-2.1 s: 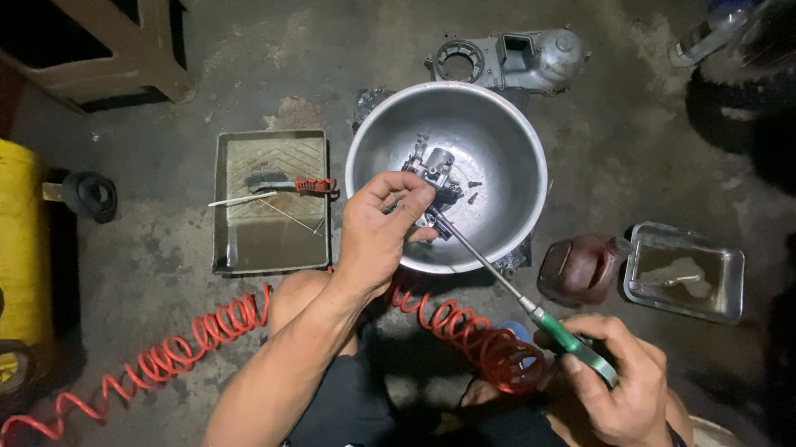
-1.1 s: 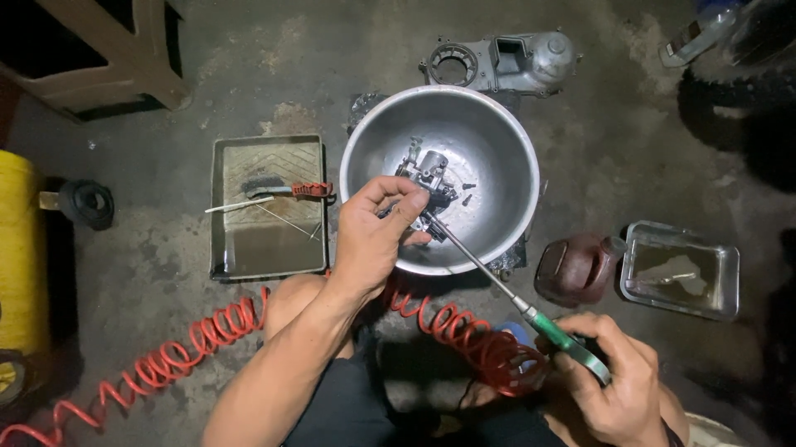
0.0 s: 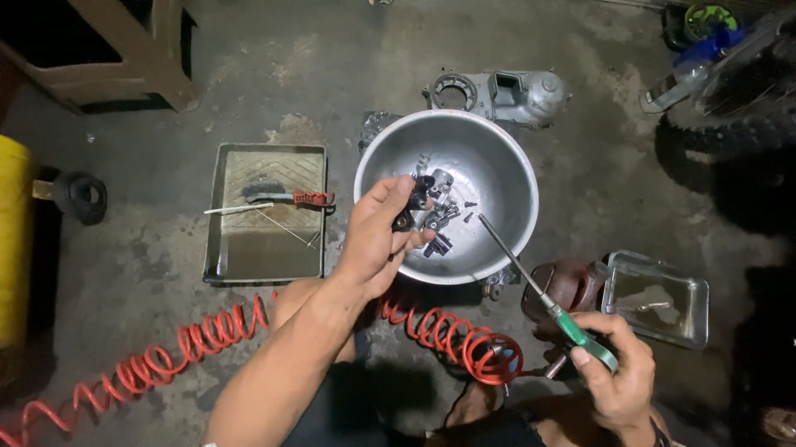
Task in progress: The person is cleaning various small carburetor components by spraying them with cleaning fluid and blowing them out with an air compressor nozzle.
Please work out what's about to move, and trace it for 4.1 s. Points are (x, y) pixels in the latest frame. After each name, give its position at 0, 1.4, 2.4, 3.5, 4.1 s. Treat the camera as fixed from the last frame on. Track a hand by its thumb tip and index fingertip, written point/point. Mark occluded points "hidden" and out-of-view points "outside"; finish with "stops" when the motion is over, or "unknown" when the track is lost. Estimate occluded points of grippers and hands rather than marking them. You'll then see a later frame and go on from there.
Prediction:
green air blow gun: (570, 328) (577, 326) (578, 306) (590, 316) (600, 328)
red coiled air hose: (442, 332) (444, 326) (438, 329) (477, 340) (520, 358)
small black plastic part: (420, 192) (437, 201) (303, 146) (405, 177) (474, 179)
black carburetor part with brass ports: (403, 221) (423, 228) hidden hidden (456, 208)
left hand: (404, 186)/(417, 185) (415, 196)/(427, 198) (298, 160)/(299, 158) (406, 172)/(405, 164) (475, 171)/(475, 167)
right hand: (577, 356)/(574, 326) (577, 348)/(578, 317) (584, 340)/(587, 309) (587, 338)/(588, 315) (590, 351)/(600, 330)

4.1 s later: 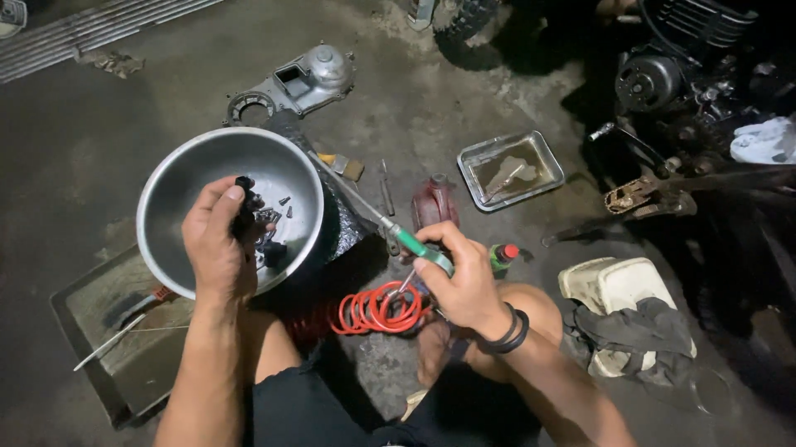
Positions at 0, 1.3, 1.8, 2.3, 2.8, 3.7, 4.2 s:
green air blow gun: (414, 245) (321, 263) (469, 273) (562, 328) (547, 331) (578, 309) (635, 333)
red coiled air hose: (371, 310) (310, 328) (450, 359) (530, 409) (525, 413) (544, 334) (541, 333)
small black plastic part: (244, 192) (155, 218) (352, 219) (444, 258) (453, 282) (727, 350) (687, 326)
black carburetor part with brass ports: (246, 226) (165, 253) (367, 260) hidden hidden hidden hidden
left hand: (235, 186)/(240, 182) (140, 221)/(153, 203) (364, 230)/(379, 222) (468, 280)/(468, 266) (468, 264)/(481, 260) (595, 265)/(590, 280) (672, 303)/(662, 315)
right hand: (417, 266)/(416, 245) (336, 285)/(331, 261) (470, 300)/(480, 273) (527, 337)/(543, 313) (523, 345)/(529, 318) (753, 378)/(743, 364) (701, 335)/(694, 338)

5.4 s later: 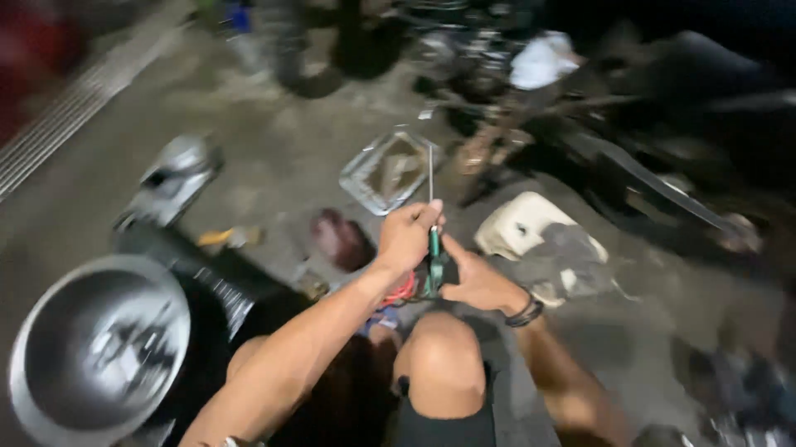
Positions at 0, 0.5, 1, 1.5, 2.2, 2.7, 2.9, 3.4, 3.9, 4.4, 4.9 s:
green air blow gun: (434, 246) (151, 338) (191, 313) (139, 353) (149, 355) (149, 354) (161, 352) (183, 349) stops
red coiled air hose: (398, 289) outside (185, 441) (159, 439) (164, 435) (160, 431) (159, 428) (163, 422) (165, 423) stops
left hand: (435, 208)/(441, 223) (23, 320)/(92, 315) outside outside outside outside outside outside outside outside outside
right hand: (438, 295)/(441, 240) (180, 386)/(181, 371) (216, 352)/(208, 351) (165, 378)/(151, 372) (174, 380)/(153, 370) (174, 379)/(151, 368) (185, 377)/(156, 355) (203, 374)/(175, 350) (207, 379)/(178, 357) stops

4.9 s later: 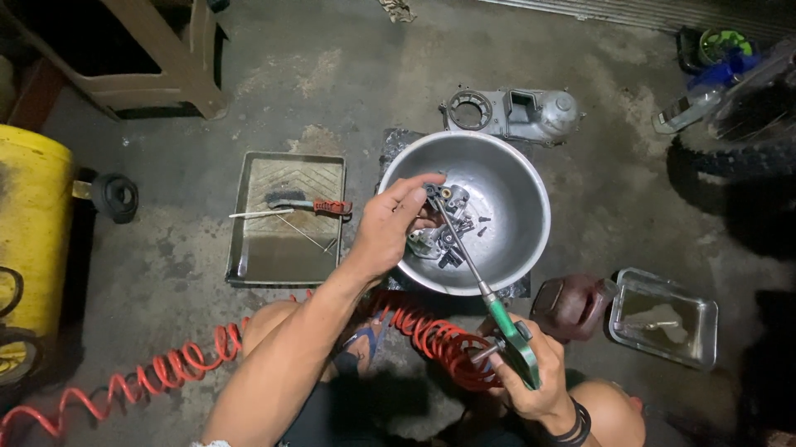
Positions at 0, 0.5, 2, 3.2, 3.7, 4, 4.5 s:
green air blow gun: (506, 325) (507, 326) (513, 334) (547, 342) (713, 424) (560, 357) (520, 340)
red coiled air hose: (435, 337) (435, 340) (436, 335) (451, 353) (496, 421) (407, 327) (392, 297)
black carburetor part with brass ports: (437, 194) (439, 199) (439, 201) (465, 210) (559, 250) (547, 300) (510, 300)
left hand: (423, 196)/(442, 182) (426, 200)/(444, 184) (426, 219)/(428, 193) (450, 216)/(460, 195) (545, 258)/(548, 238) (543, 308)/(546, 288) (510, 312)/(504, 289)
right hand: (495, 360)/(500, 318) (496, 360)/(499, 319) (504, 374)/(506, 328) (523, 369)/(531, 335) (647, 403)/(657, 418) (547, 353)/(541, 357) (511, 336)/(513, 337)

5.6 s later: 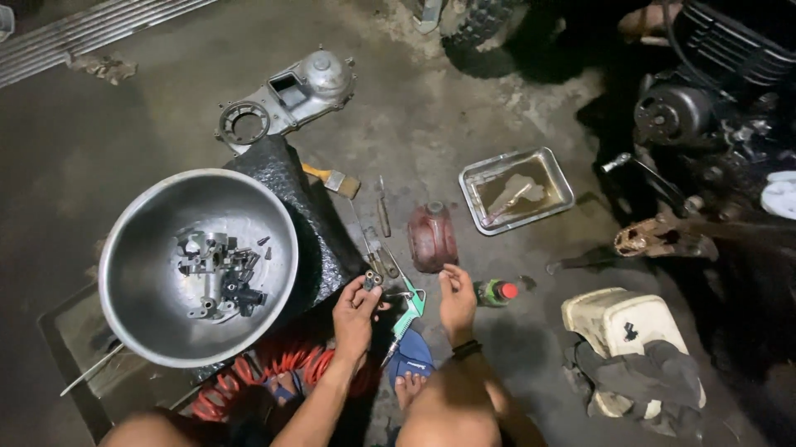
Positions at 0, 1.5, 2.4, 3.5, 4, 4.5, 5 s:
black carburetor part with brass ports: (371, 281) (189, 427) outside outside outside outside outside
white toothbrush: (92, 370) (92, 370) hidden (102, 382) (39, 302) outside (87, 367)
left hand: (375, 291)/(365, 279) (205, 435)/(191, 424) outside outside outside outside outside
right hand: (441, 274)/(445, 266) (312, 281)/(313, 277) outside (78, 429)/(79, 411) (15, 376)/(26, 354) outside (55, 414)/(69, 415)

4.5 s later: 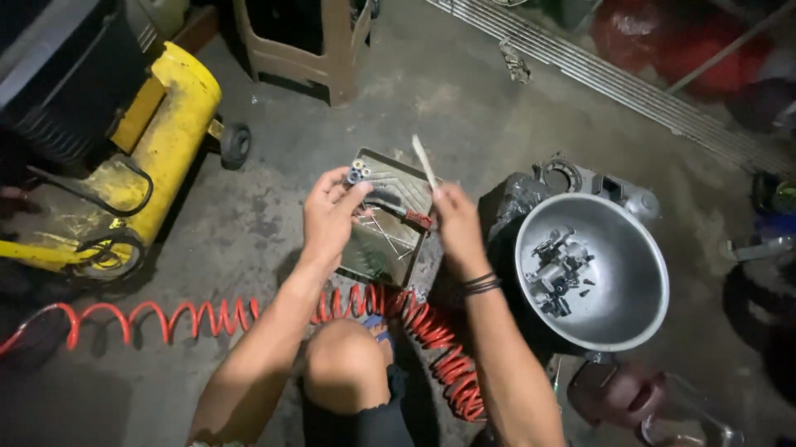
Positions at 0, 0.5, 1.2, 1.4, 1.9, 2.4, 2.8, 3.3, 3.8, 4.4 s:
black carburetor part with brass ports: (356, 174) (371, 199) (537, 195) (570, 227) (642, 270) (635, 292) (654, 339) (721, 394) outside outside
white toothbrush: (425, 165) (423, 221) (458, 310) (518, 308) (570, 386) (664, 396) (707, 421) outside outside outside
left hand: (364, 184)/(353, 172) (379, 202)/(367, 188) (538, 218)/(532, 191) (573, 258)/(570, 230) (635, 291)/(640, 278) (637, 310)/(637, 296) (658, 374)/(649, 333) (726, 423)/(718, 390) outside outside
right hand: (436, 192)/(427, 191) (439, 239)/(431, 243) (468, 316)/(457, 332) (506, 338)/(490, 351) (555, 397)/(557, 433) (656, 425)/(628, 426) outside outside outside outside

